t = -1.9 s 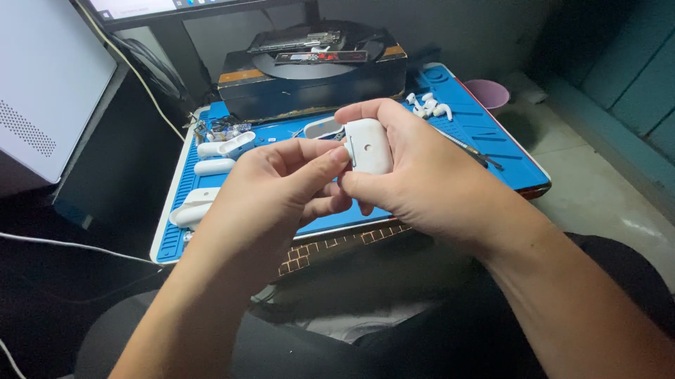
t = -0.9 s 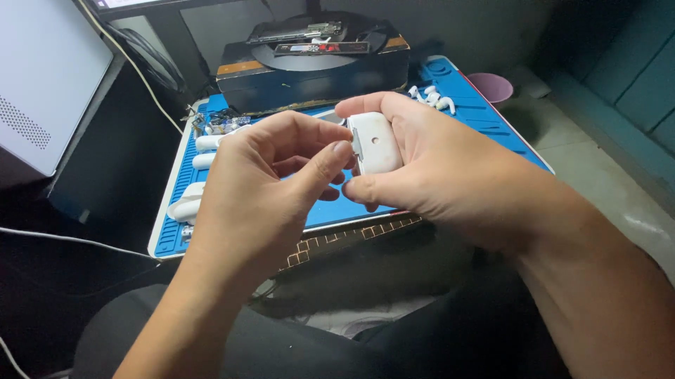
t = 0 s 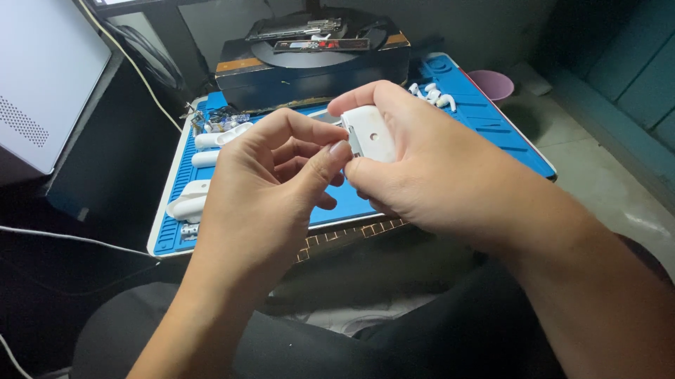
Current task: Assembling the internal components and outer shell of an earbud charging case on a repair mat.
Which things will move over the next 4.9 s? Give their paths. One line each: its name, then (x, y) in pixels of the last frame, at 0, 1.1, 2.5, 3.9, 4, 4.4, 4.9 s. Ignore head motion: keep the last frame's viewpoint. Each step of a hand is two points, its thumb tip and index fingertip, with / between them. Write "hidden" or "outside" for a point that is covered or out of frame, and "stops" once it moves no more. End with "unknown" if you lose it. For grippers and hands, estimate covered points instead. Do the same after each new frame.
white charging case outer shell: (369, 135) (363, 140) (344, 165) (334, 189) (334, 187) (335, 175) (334, 164)
left hand: (351, 147)/(347, 147) (345, 152)/(331, 145) (327, 136)/(334, 149) (326, 162)/(315, 175) (327, 159)/(317, 169) (329, 142)/(317, 158) (329, 141)/(314, 151)
right hand: (356, 167)/(328, 125) (363, 179)/(339, 125) (346, 165)/(331, 154) (335, 183)/(348, 205) (331, 182)/(344, 196) (328, 173)/(338, 183) (351, 164)/(365, 172)

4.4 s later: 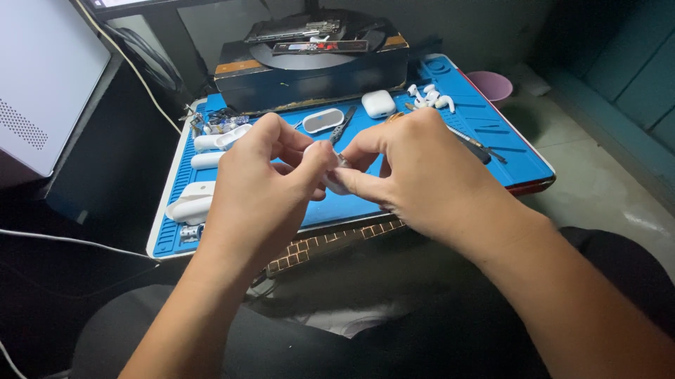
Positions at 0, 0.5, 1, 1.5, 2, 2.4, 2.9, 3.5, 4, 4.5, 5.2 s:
white charging case outer shell: (335, 177) (334, 166) (337, 165) (343, 145) (346, 168) (349, 171) (349, 142) (360, 105) (363, 127) (364, 151) (364, 115)
left hand: (329, 144)/(317, 159) (329, 143)/(314, 152) (325, 138)/(321, 149) (331, 147)/(333, 136) (345, 188)/(344, 164) (348, 189)/(346, 170) (348, 162)/(351, 141) (355, 127)/(356, 92) (361, 129)/(349, 141) (359, 150)/(354, 167) (364, 115)/(348, 122)
right hand: (328, 174)/(338, 184) (351, 165)/(365, 173) (353, 141)/(365, 169) (352, 144)/(333, 153) (355, 177)/(335, 159) (359, 177)/(343, 157) (360, 147)/(353, 121) (391, 94)/(368, 67) (366, 113)/(357, 103) (368, 130)/(351, 130) (361, 99)/(329, 83)

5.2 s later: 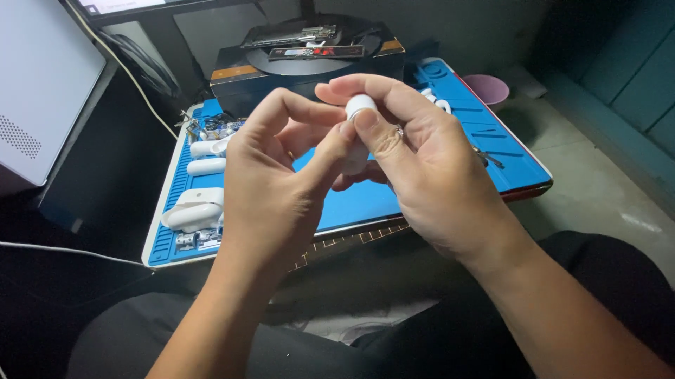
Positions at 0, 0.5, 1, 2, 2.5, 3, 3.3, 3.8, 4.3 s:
white charging case outer shell: (360, 124) (363, 109) hidden hidden hidden (380, 110) (376, 121) (375, 131) (340, 145)
left hand: (359, 125)/(343, 131) (358, 118)/(349, 126) (350, 120)/(357, 97) (366, 132)/(368, 106) (377, 138)/(379, 107) (367, 111)/(344, 69) (380, 145)/(361, 115) (380, 153)/(366, 160) (323, 140)/(336, 128)
right hand: (356, 109)/(324, 92) (367, 107)/(333, 86) (352, 113)/(319, 130) (350, 124)/(314, 128) (353, 123)/(318, 124) (401, 77)/(372, 69) (408, 88)/(366, 76) (409, 99)/(372, 92) (354, 151)/(327, 147)

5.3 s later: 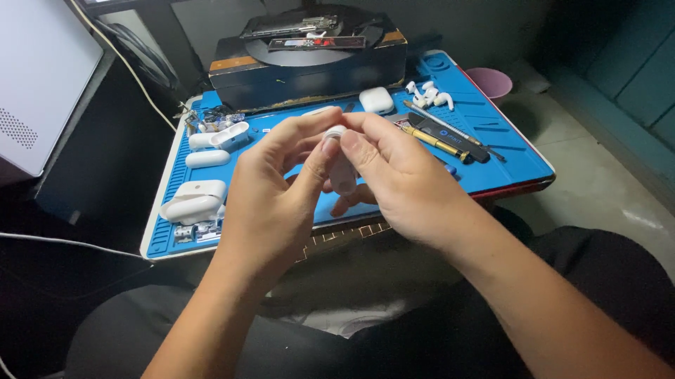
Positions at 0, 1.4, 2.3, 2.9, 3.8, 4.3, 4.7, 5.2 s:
white charging case outer shell: (341, 163) (326, 148) (347, 140) (354, 141) (359, 150) (361, 154) (379, 128) (368, 151)
charging case inner assembly with battery and circuit board: hidden (324, 143) (344, 138) hidden hidden (356, 152) (370, 125) (355, 149)
left hand: (335, 142)/(344, 115) (309, 126)/(321, 116) (347, 152)/(336, 148) (340, 121)/(353, 89) (332, 143)/(353, 130) (337, 123)/(358, 109) (360, 133)/(363, 120) (345, 159)/(336, 163)
right hand: (339, 136)/(312, 127) (329, 164)/(319, 123) (372, 110)/(341, 105) (359, 112)/(328, 100) (351, 137)/(321, 147) (362, 135)/(329, 132) (370, 96)/(349, 97) (362, 121)/(340, 114)

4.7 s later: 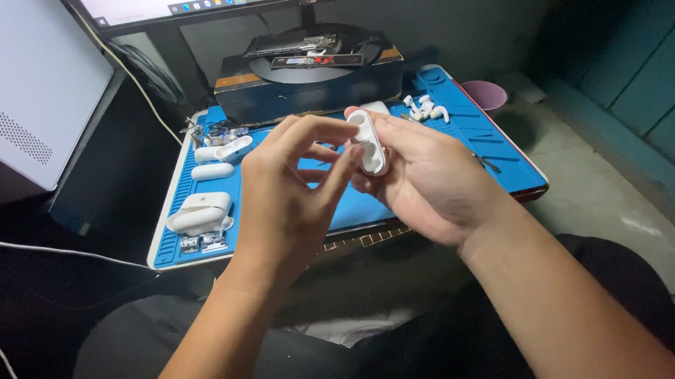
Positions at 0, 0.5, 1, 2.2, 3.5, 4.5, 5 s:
white charging case outer shell: (374, 145) (365, 166) (367, 168) (356, 176) (355, 174) (356, 161) (333, 166)
charging case inner assembly with battery and circuit board: (366, 142) (353, 164) (355, 165) (343, 176) (332, 174) (337, 161) (317, 165)
left hand: (356, 151)/(359, 138) (343, 174)/(334, 178) (336, 170)/(335, 174) (334, 176)/(339, 193) (318, 163)/(329, 181) (280, 163)/(276, 166) (318, 172)/(320, 172)
right hand: (365, 116)/(346, 117) (359, 138)/(338, 131) (355, 142)/(339, 141) (351, 174)/(345, 148) (354, 171)/(347, 147) (344, 163)/(351, 133) (322, 174)/(323, 145)

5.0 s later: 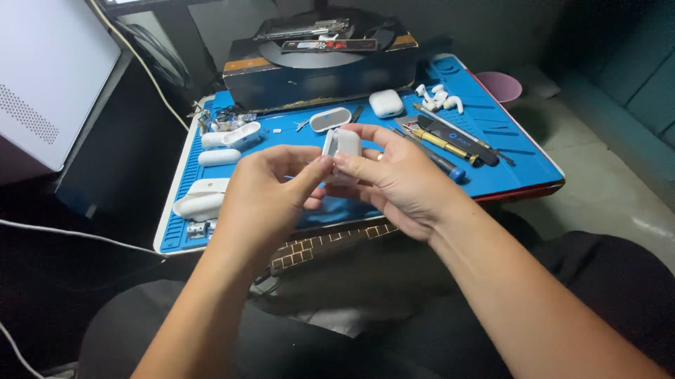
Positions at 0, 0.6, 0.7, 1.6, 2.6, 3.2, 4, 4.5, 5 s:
white charging case outer shell: (347, 153) (355, 147) (356, 147) (369, 134) hidden hidden (247, 157) hidden hidden
charging case inner assembly with battery and circuit board: (330, 151) (334, 143) (333, 143) (288, 146) (84, 149) (112, 159) (205, 156) (298, 134) (313, 134)
white charging case outer shell: (208, 188) (208, 188) (208, 188) (208, 188) (208, 188) (166, 184) (282, 109) (320, 144) (329, 145)
left hand: (332, 158)/(333, 158) (326, 141)/(327, 135) (323, 139)/(329, 134) (275, 147)/(294, 147) (77, 159)/(75, 143) (101, 167)/(104, 154) (199, 171)/(196, 153) (290, 146)/(297, 130) (308, 152)/(311, 145)
right hand: (336, 160)/(336, 131) (350, 147)/(347, 123) (352, 146)/(347, 122) (386, 131)/(356, 120) (220, 159)/(209, 148) (188, 178)/(190, 155) (301, 103)/(296, 84) (321, 163)/(316, 118) (329, 162)/(327, 117)

